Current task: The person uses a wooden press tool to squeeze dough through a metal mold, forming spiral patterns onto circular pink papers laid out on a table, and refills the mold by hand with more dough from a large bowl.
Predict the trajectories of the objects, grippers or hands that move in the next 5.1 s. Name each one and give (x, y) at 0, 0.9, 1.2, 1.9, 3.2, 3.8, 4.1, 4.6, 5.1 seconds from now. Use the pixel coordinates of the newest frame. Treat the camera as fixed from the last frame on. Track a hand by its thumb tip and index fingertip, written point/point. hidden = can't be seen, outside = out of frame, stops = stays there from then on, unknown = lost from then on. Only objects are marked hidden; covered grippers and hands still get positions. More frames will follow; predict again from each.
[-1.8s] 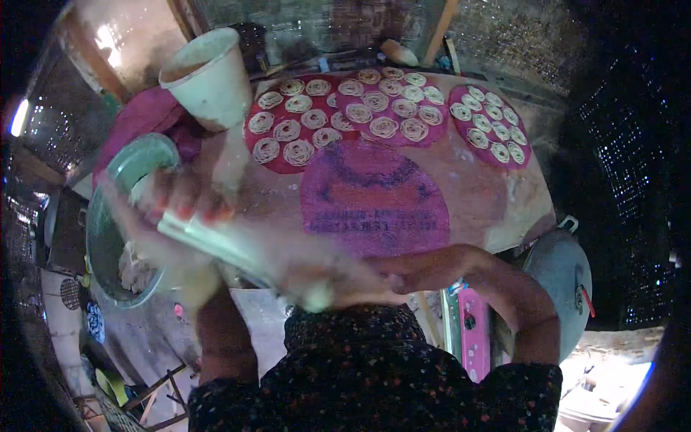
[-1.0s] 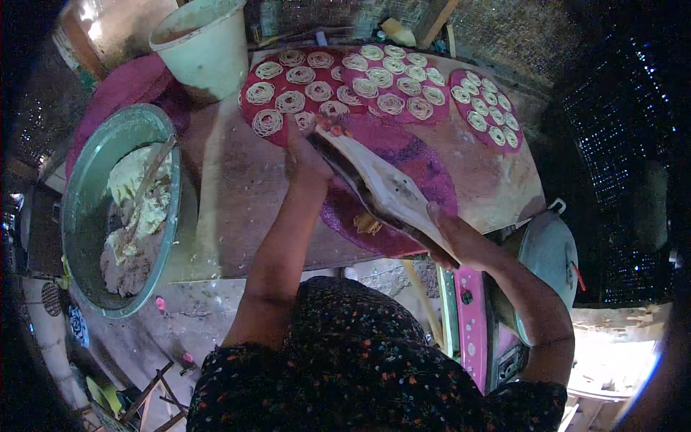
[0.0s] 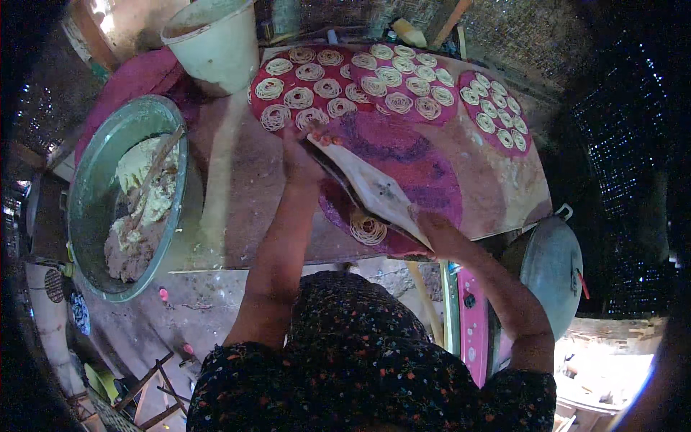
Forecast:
light wooden press handle with white plunger: (375, 191) (445, 203) (429, 205) (417, 215) (61, 157) (73, 136) (37, 185) (32, 193) (26, 200)
brass mold with dark wooden handles: (363, 208) (431, 222) (413, 223) (402, 233) (74, 222) (37, 199) (22, 191) (44, 172) (43, 183)
wooden dough spatula: (154, 173) (154, 173) (154, 173) (154, 173) (154, 173) (154, 173) (156, 192) (170, 146) (174, 196)
left hand: (283, 120)/(309, 128) (361, 121)/(380, 134) (343, 114)/(364, 133) (325, 138)/(341, 159) (84, 245)/(76, 216) (41, 215)/(43, 206) (27, 183)/(25, 178) (55, 173)/(47, 163) (56, 174)/(48, 160)
right hand: (412, 235)/(412, 222) (476, 257)/(478, 232) (470, 255)/(467, 227) (459, 244)/(456, 243) unknown

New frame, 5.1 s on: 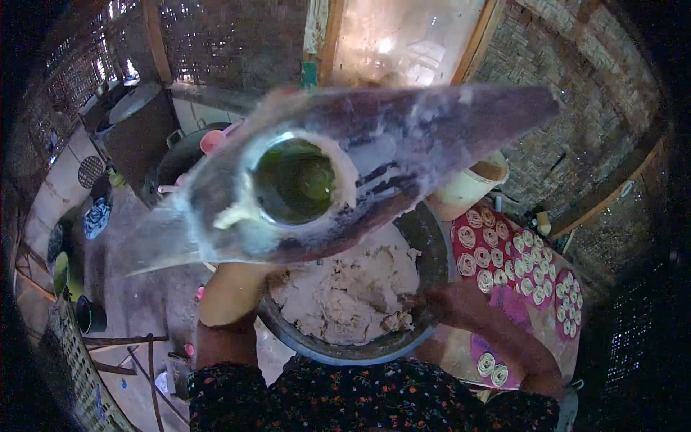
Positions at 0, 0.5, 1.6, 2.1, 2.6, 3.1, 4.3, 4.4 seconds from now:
light wooden press handle with white plunger: (276, 174) (251, 167) (277, 188) (257, 186) (250, 227) hidden (546, 308) (534, 319)
brass mold with dark wooden handles: (302, 178) (359, 199) (393, 203) (384, 198) (354, 142) (348, 135) (485, 326) (495, 329)
wooden dough spatula: (416, 299) (464, 261) (449, 230) (463, 233) (424, 189) (409, 239) (450, 276) (450, 276)
left hand: (343, 198)/(344, 171) (354, 179)/(357, 156) (390, 180)/(390, 162) (375, 171)/(378, 149) (384, 162)/(363, 113) (364, 161)/(350, 100) (490, 352)/(504, 324) (504, 367)/(510, 345)
right hand: (432, 304)/(422, 293) (504, 287)/(490, 273) (482, 269)/(472, 239) (494, 281)/(494, 248) (463, 252)/(460, 234) (447, 271)/(435, 254) (520, 360)/(559, 304) (503, 369)/(551, 316)

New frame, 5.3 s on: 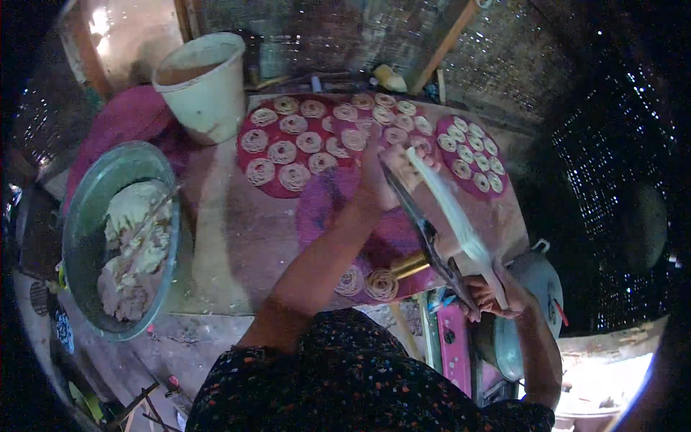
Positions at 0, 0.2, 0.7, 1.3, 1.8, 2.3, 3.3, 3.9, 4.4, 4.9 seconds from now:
light wooden press handle with white plunger: (462, 229) (446, 243) (451, 247) (450, 250) (430, 235) (411, 223) (387, 224) (357, 210) (355, 214) (376, 210)
brass mold with dark wooden handles: (428, 251) (429, 258) (436, 263) (434, 266) (414, 248) (398, 244) (378, 244) (351, 233) (344, 231) (366, 226)
left hand: (378, 124)/(420, 143) (384, 170)/(413, 182) (389, 168)/(409, 182) (388, 172)/(404, 186) (359, 146)/(375, 167) (329, 150)/(348, 166) (313, 159)/(327, 174) (270, 150)/(288, 165) (266, 155)/(280, 167) (290, 148)/(306, 164)
right hand: (495, 261)/(462, 287) (479, 259)/(457, 286) (483, 272)/(474, 302) (476, 276)/(469, 299) (462, 252)/(444, 274) (448, 239)/(445, 272) (418, 263)/(420, 245) (396, 249)/(395, 226) (402, 251)/(395, 218) (409, 221)/(416, 239)

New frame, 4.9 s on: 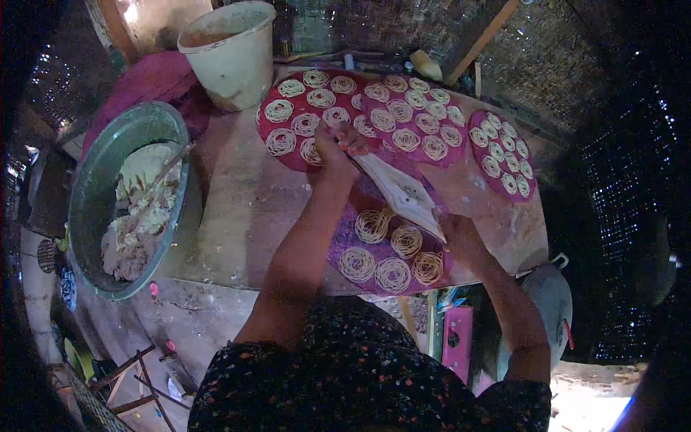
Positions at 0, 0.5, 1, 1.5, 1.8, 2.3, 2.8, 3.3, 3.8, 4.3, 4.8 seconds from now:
light wooden press handle with white plunger: (404, 194) (413, 200) (431, 189) (436, 196) (335, 235) (230, 177) (94, 89) (99, 139) (41, 143) (80, 160) (69, 179)
brass mold with dark wooden handles: (391, 211) (396, 218) (411, 202) (409, 204) (334, 267) (169, 186) (66, 210) (39, 173) hidden (62, 126) (54, 123)
left hand: (322, 118)/(337, 136) (386, 201)/(385, 201) (388, 209)/(390, 207) (371, 212)/(368, 175) (338, 277)/(341, 250) (266, 303)/(277, 261) (85, 230)/(86, 220) (49, 167)/(56, 158) unknown
right hand: (437, 212)/(441, 234) (445, 230)/(444, 245) (451, 251)/(457, 219) (451, 262)/(459, 227) (404, 234)/(408, 232) (117, 343)/(94, 283) unknown

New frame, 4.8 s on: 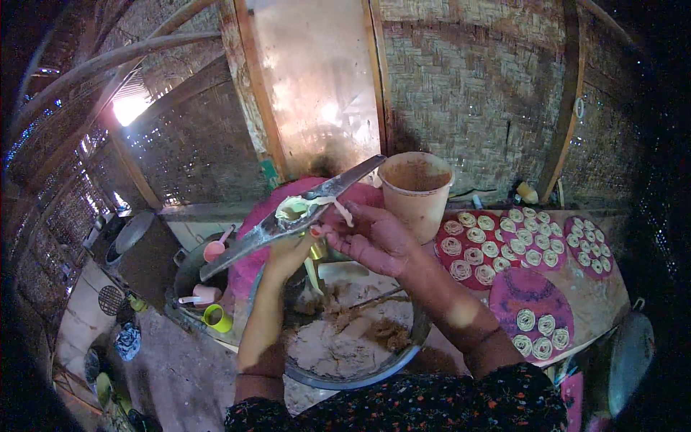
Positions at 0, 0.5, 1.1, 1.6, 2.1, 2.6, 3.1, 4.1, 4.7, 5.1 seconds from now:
light wooden press handle with white plunger: (313, 275) (329, 266) (307, 262) (302, 258) (263, 245) (220, 230) (230, 260) (231, 271) stops
brass mold with dark wooden handles: (294, 213) (308, 223) (281, 212) (281, 219) (290, 224) (306, 219) (316, 239) (312, 246) (286, 236) (289, 226)
wooden dough spatula: (376, 298) (376, 298) (371, 301) (390, 279) (421, 296) (440, 214) (346, 230) (343, 237) (324, 229) (332, 233)
left hand: (318, 228)/(312, 210) (344, 236)/(335, 211) (308, 216)/(301, 206) (306, 224)/(294, 208) (312, 218)/(302, 204) (296, 205)/(293, 189) (313, 216)/(308, 207) (287, 232)/(286, 222) (304, 226)/(289, 209) (302, 220)/(279, 204)
right hand: (349, 206)/(331, 207) (336, 194)/(336, 189) (395, 292)/(394, 286) (414, 275)/(408, 271) (399, 315)/(396, 306) (471, 211)/(455, 204) (369, 247)/(356, 225) (385, 246)/(361, 224) (365, 264)/(347, 233) (367, 261)/(352, 239)

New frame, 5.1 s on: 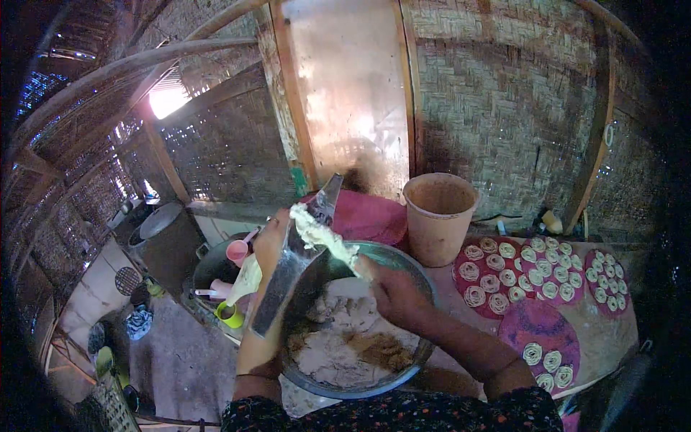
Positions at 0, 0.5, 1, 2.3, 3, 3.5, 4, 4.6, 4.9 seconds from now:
light wooden press handle with white plunger: (246, 278) (263, 264) (499, 306) (623, 308) (531, 319) (537, 319) (530, 325) (531, 305) (531, 303)
brass mold with dark wooden handles: (302, 240) (189, 207) (347, 267) (594, 335) (519, 333) (526, 335) (518, 337) (521, 321) (522, 318)
wooden dough spatula: (343, 251) (375, 327) (392, 320) stops
left hand: (315, 235)/(295, 218) (197, 228)/(205, 208) (372, 284)/(367, 270) (620, 257)/(626, 242) (475, 283)/(493, 279) (483, 278)/(496, 274) (480, 287)/(492, 287) (476, 269)/(491, 266) (468, 265)/(489, 266)
right hand: (373, 282)/(361, 259) (385, 316)/(385, 300) (522, 294)/(476, 309) (620, 344)/(585, 373) (555, 326)/(545, 347) (558, 330)/(551, 349) (550, 338)/(548, 353) (551, 313)/(545, 329) (555, 308)/(551, 331)

